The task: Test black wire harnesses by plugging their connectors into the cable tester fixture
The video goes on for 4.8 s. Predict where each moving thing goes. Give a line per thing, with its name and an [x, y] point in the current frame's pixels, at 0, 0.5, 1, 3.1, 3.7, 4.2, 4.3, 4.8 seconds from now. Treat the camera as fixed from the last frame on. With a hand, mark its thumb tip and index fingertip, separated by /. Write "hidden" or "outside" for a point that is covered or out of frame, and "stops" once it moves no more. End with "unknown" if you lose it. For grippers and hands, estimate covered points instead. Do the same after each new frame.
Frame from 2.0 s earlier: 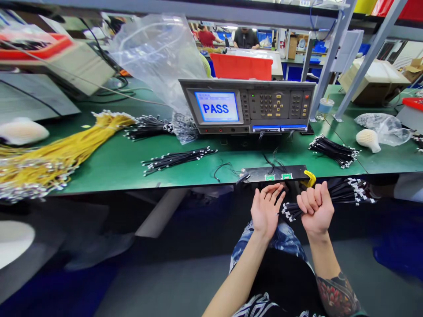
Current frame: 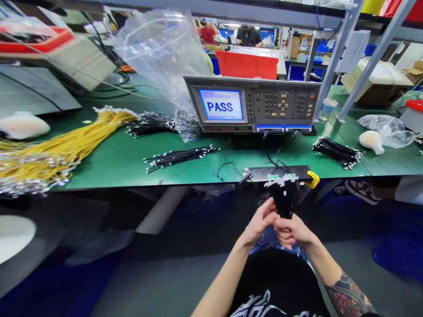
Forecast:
bundle of black wire harnesses with white connectors: [285, 204] [272, 254] [281, 272] [274, 227] [276, 220] [274, 218] [272, 217] [253, 211]
black wire harness with white connectors: hidden hidden hidden hidden hidden [286, 205] [290, 201] [276, 195]
left hand: [278, 213]/[284, 207] [284, 224]/[265, 242] [305, 253]/[279, 259] [283, 216]/[283, 231] [287, 200]/[288, 213] [285, 199]/[289, 213] [283, 200]/[285, 211] [262, 196]/[261, 194]
right hand: [272, 221]/[287, 230] [272, 275]/[275, 275] [267, 240]/[231, 210] unknown

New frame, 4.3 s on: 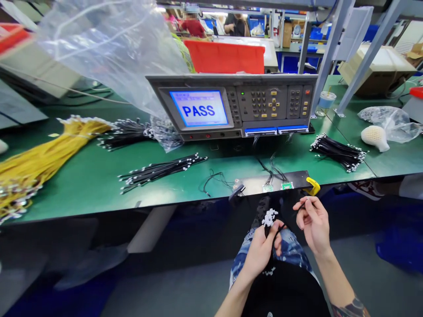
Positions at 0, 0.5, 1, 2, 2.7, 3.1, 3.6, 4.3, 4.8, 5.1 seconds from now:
bundle of black wire harnesses with white connectors: [269, 240] [247, 234] [260, 228] [256, 211] [258, 211] [256, 218] [264, 234] [251, 231] [257, 229] [257, 222]
black wire harness with white connectors: [290, 218] [273, 211] [281, 217] [280, 213] [282, 213] [277, 214] [291, 208] [305, 202] [296, 200] [296, 200]
left hand: [281, 219]/[284, 228] [256, 216]/[256, 210] [267, 206]/[272, 212] [269, 191]/[269, 197] [268, 190]/[270, 198] [272, 197]/[270, 208] [288, 217]/[285, 221] [265, 209]/[267, 218] [267, 205]/[271, 211] [272, 202]/[276, 207]
right hand: [304, 200]/[298, 204] [287, 191]/[285, 197] [285, 189]/[283, 196] [297, 195]/[293, 198] [295, 200]/[292, 201] [286, 196]/[282, 200] [294, 205]/[292, 204] [301, 190]/[297, 195] [285, 189]/[284, 197] [285, 188]/[285, 197]

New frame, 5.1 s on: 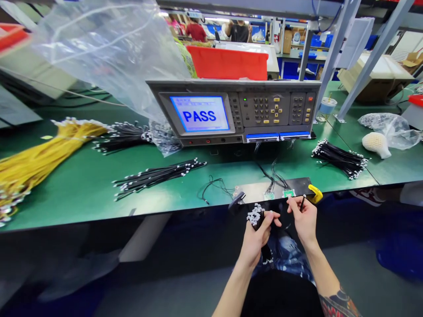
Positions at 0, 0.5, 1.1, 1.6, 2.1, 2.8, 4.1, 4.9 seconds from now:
bundle of black wire harnesses with white connectors: [260, 233] [258, 220] [258, 218] [251, 238] [269, 242] [270, 243] [261, 244] [258, 227]
black wire harness with white connectors: [300, 210] [300, 208] [304, 211] [308, 215] [297, 221] [299, 218] hidden hidden
black wire harness with white connectors: hidden hidden hidden hidden hidden [280, 229] [289, 219] [284, 224]
left hand: [276, 212]/[279, 217] [273, 200]/[275, 208] [272, 199]/[274, 207] [272, 215]/[273, 214] [293, 226]/[287, 243] [286, 218]/[287, 233] [277, 228]/[276, 233] [273, 207]/[277, 213]
right hand: [288, 197]/[288, 206] [289, 197]/[287, 205] [294, 199]/[288, 205] [309, 204]/[305, 216] [280, 219]/[278, 217] [286, 216]/[283, 218] [301, 197]/[299, 201] [289, 197]/[289, 203]

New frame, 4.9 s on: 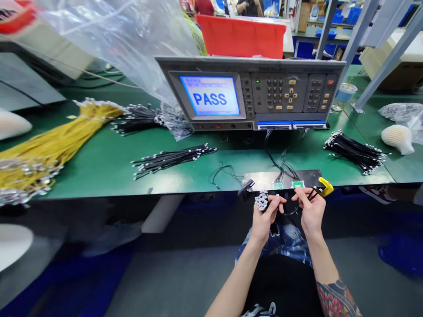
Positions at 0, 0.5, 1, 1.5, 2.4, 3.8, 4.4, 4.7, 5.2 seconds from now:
bundle of black wire harnesses with white connectors: [265, 214] [265, 207] [266, 207] [262, 224] [268, 227] [265, 215] [265, 210] stops
black wire harness with white connectors: [291, 213] [289, 210] [290, 212] [299, 226] hidden hidden hidden hidden hidden
left hand: [281, 196]/[284, 202] [279, 189]/[282, 196] [281, 188]/[282, 197] [283, 204]/[284, 202] [286, 209]/[289, 213] [283, 198]/[285, 201] [281, 191]/[283, 198] stops
right hand: [297, 187]/[296, 193] [309, 196]/[304, 198] [304, 196]/[300, 198] [323, 197]/[320, 209] [314, 192]/[311, 194] [298, 186]/[297, 193] [318, 199]/[313, 202] [324, 200]/[314, 202] [322, 204]/[310, 205]

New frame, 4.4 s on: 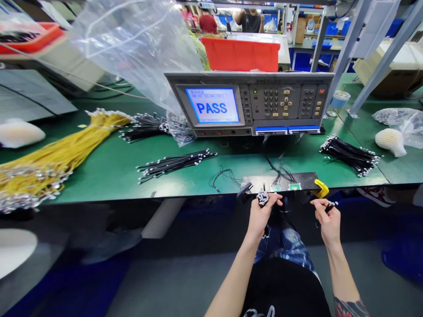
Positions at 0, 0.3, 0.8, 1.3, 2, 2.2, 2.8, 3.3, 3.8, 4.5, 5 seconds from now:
bundle of black wire harnesses with white connectors: [264, 212] [265, 211] [266, 211] [266, 210] [260, 227] [266, 234] [272, 232] [266, 229] [261, 226] [264, 214] [265, 210]
black wire harness with white connectors: [295, 208] [295, 209] [294, 209] [288, 214] [306, 220] hidden hidden hidden hidden hidden hidden
black wire harness with white connectors: hidden hidden hidden hidden hidden hidden [286, 217] [295, 210] [287, 212] stops
left hand: [279, 193]/[281, 200] [278, 192]/[280, 198] [277, 192]/[281, 199] [277, 190]/[281, 199] [281, 205]/[283, 209] [290, 219]/[290, 223] [288, 213]/[294, 226] [283, 211]/[287, 216] [270, 208]/[275, 203] [279, 193]/[281, 201] [278, 190]/[282, 200]
right hand: [315, 201]/[311, 204] [321, 202]/[312, 204] [319, 205]/[308, 207] [307, 200]/[300, 204] [318, 196]/[316, 207] [306, 202]/[308, 207] [291, 208]/[288, 209] [310, 194]/[305, 196] [295, 192]/[291, 196] [295, 189]/[291, 194] [301, 201]/[298, 204]

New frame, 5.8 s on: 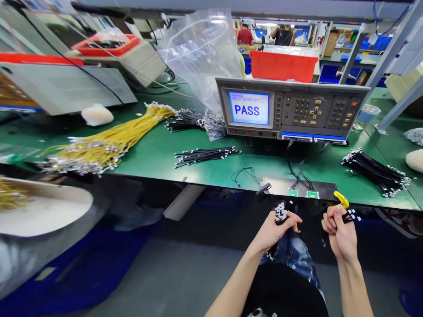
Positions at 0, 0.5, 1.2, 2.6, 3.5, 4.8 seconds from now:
bundle of black wire harnesses with white connectors: [277, 230] [284, 240] [274, 227] [281, 211] [277, 228] [271, 225]
black wire harness with white connectors: hidden [299, 220] [306, 217] [301, 219] [316, 230] hidden
left hand: [302, 217]/[303, 224] [310, 229]/[309, 239] [289, 211]/[291, 214] [294, 195]/[295, 201] [300, 215]/[299, 219] [291, 215]/[287, 215]
right hand: [332, 208]/[328, 218] [301, 214]/[296, 211] [327, 202]/[321, 208] [312, 197]/[306, 202] [337, 209]/[331, 219] [317, 198]/[310, 201]

